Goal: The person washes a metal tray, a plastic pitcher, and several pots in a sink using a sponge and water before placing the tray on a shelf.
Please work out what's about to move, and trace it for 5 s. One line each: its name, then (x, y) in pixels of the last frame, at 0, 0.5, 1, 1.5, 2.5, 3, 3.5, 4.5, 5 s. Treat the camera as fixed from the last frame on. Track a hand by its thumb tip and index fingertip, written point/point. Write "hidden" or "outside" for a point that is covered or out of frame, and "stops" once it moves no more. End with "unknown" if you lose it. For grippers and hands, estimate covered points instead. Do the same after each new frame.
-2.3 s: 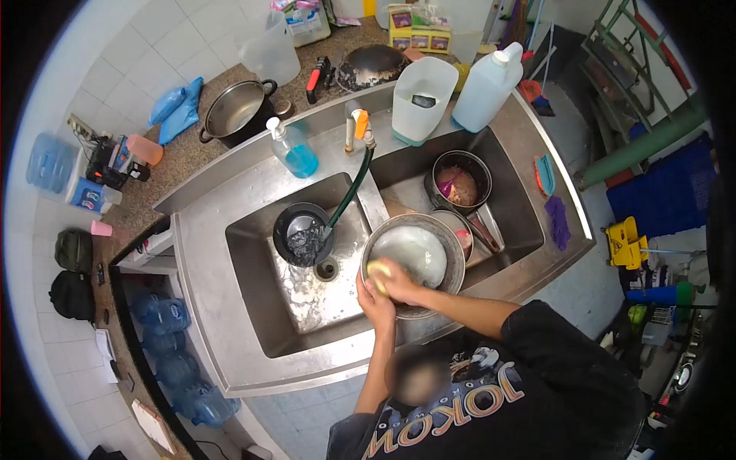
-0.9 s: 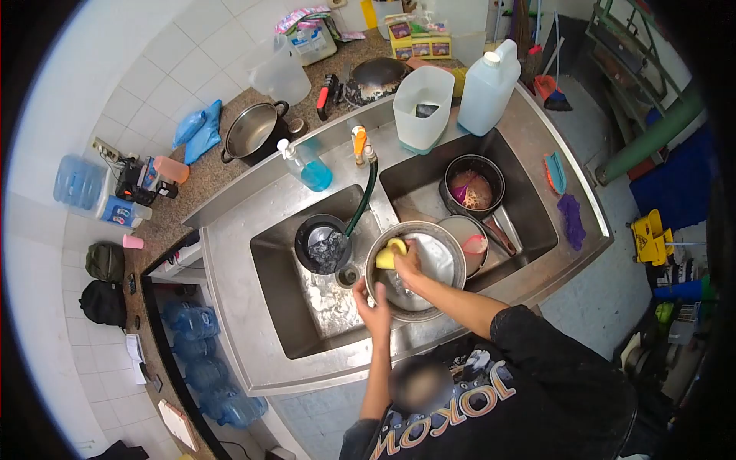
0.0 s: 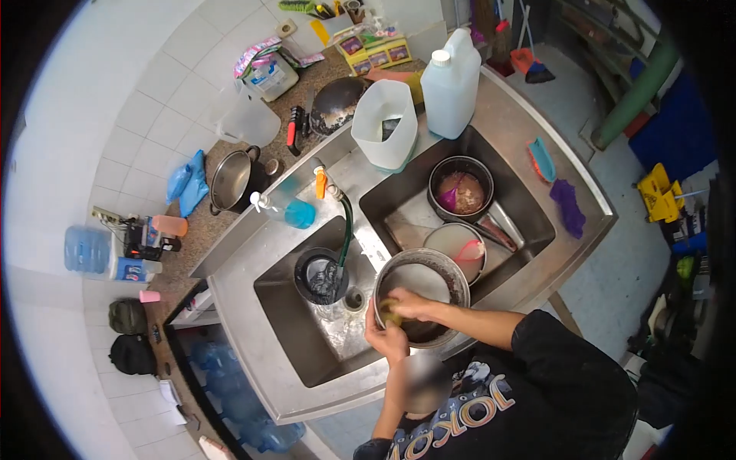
silver metal pot: (421, 297) (427, 287) (353, 259) (214, 247) (312, 336) (337, 328) (301, 339) (350, 330) (345, 324)
yellow sponge: (391, 312) (434, 323) (444, 244) (450, 252) (448, 238) (331, 347) (339, 322) (479, 229) (487, 198)
left hand: (391, 321)/(378, 297) (397, 314)/(384, 287) (351, 302)/(358, 268) (219, 362)/(205, 309) (317, 376)/(287, 376) (320, 363)/(296, 348) (298, 369)/(283, 363) (347, 351)/(334, 353) (415, 253)/(410, 248)
right hand: (387, 309)/(386, 306) (437, 324)/(431, 322) (458, 243)/(446, 235) (457, 250)/(451, 240) (447, 235)/(442, 232) (335, 343)/(332, 339) (340, 323)/(337, 313) (477, 224)/(485, 217) (485, 194)/(495, 192)

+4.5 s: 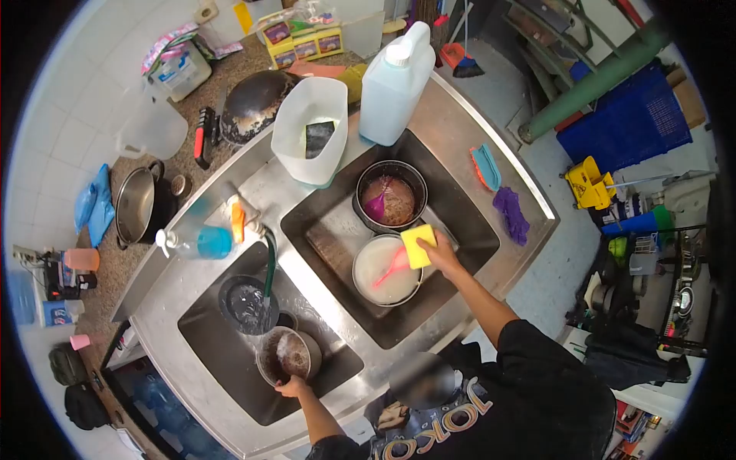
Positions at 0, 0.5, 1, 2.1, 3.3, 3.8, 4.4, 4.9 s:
yellow sponge: (419, 245) (421, 205) (418, 204) (476, 239) (398, 181) (328, 145) (342, 148) (255, 123)
pot with dark stained interior: (390, 195) (390, 195) (396, 194) (444, 213) (345, 321) (351, 327) (346, 319) (326, 320)
purple plastic rice paddle: (376, 206) (376, 206) (376, 206) (369, 272) (399, 277) stops
dark scouring pad: (319, 139) (319, 139) (319, 139) (319, 139) (319, 139) hidden hidden (284, 136)
left hand: (291, 379)/(278, 384) (352, 281)/(346, 275) (370, 211)/(360, 210) (395, 283)/(366, 274) (334, 367)/(323, 355) (346, 367)/(323, 366) (338, 358)/(325, 353) (326, 359)/(321, 360)
right hand: (417, 240)/(424, 231) (419, 201)/(429, 199) (421, 201)/(426, 191) (479, 236)/(482, 231) (417, 178)/(396, 164) (313, 157)/(317, 151) (326, 149)/(324, 147) (268, 143)/(257, 126)

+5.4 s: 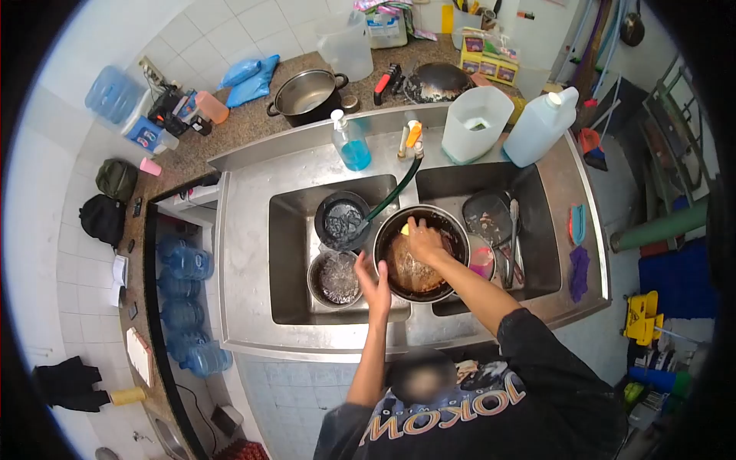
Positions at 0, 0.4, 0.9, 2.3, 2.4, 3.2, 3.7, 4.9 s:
yellow sponge: (407, 229) (418, 270) (411, 232) (411, 254) (413, 297) (403, 293) (440, 241) (401, 275)
pot with dark stained interior: (421, 253) (420, 252) (422, 254) (434, 265) (424, 265) (422, 267) (429, 272) (435, 278)
left hand: (384, 265)/(368, 257) (381, 264)/(374, 254) (384, 264)/(379, 253) (395, 272)/(389, 261) (387, 270)/(381, 260) (380, 270)/(377, 263) (388, 282)/(381, 272) (389, 270)/(388, 256)
right hand: (406, 241)/(413, 226) (422, 263)/(424, 260) (414, 243)/(416, 241) (409, 263)/(409, 263) (422, 300)/(418, 299) (408, 293)/(401, 293) (427, 243)/(430, 235) (402, 260)/(405, 260)

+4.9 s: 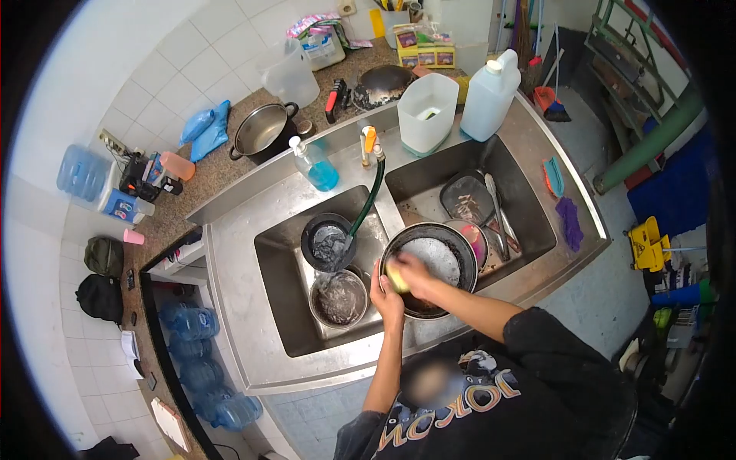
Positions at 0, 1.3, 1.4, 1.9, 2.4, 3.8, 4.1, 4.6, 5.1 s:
yellow sponge: (397, 277) (439, 309) (434, 305) (410, 273) (408, 257) (390, 280) (404, 295) (427, 319) (407, 257)
pot with dark stained interior: (429, 270) (429, 274) (431, 274) (441, 264) (431, 281) (426, 282) stops
dark scouring pad: hidden hidden hidden hidden (424, 252) (397, 268) hidden hidden hidden
left hand: (382, 275)/(378, 263) (383, 281)/(378, 274) (384, 280)/(379, 273) (416, 294)/(401, 291) (385, 282)/(387, 273) (381, 294)/(379, 288) (375, 291)/(373, 288) (377, 294)/(375, 289) (381, 284)/(376, 279)
right hand: (393, 262)/(397, 262) (429, 308)/(423, 304) (439, 309)/(436, 307) (410, 264)/(410, 255) (414, 253)/(413, 248) (392, 271)/(396, 261) (404, 270)/(404, 260) (420, 309)/(413, 299) (414, 259)/(407, 249)

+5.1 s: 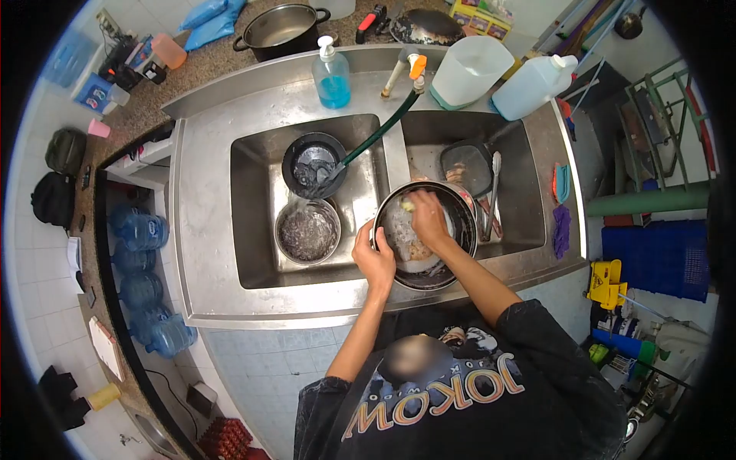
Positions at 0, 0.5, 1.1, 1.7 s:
yellow sponge: (407, 205) (417, 274) (406, 239) (400, 224)
right hand: (414, 209)/(410, 196) (415, 267)/(414, 267) (417, 255)/(415, 252) (407, 225)/(403, 221)

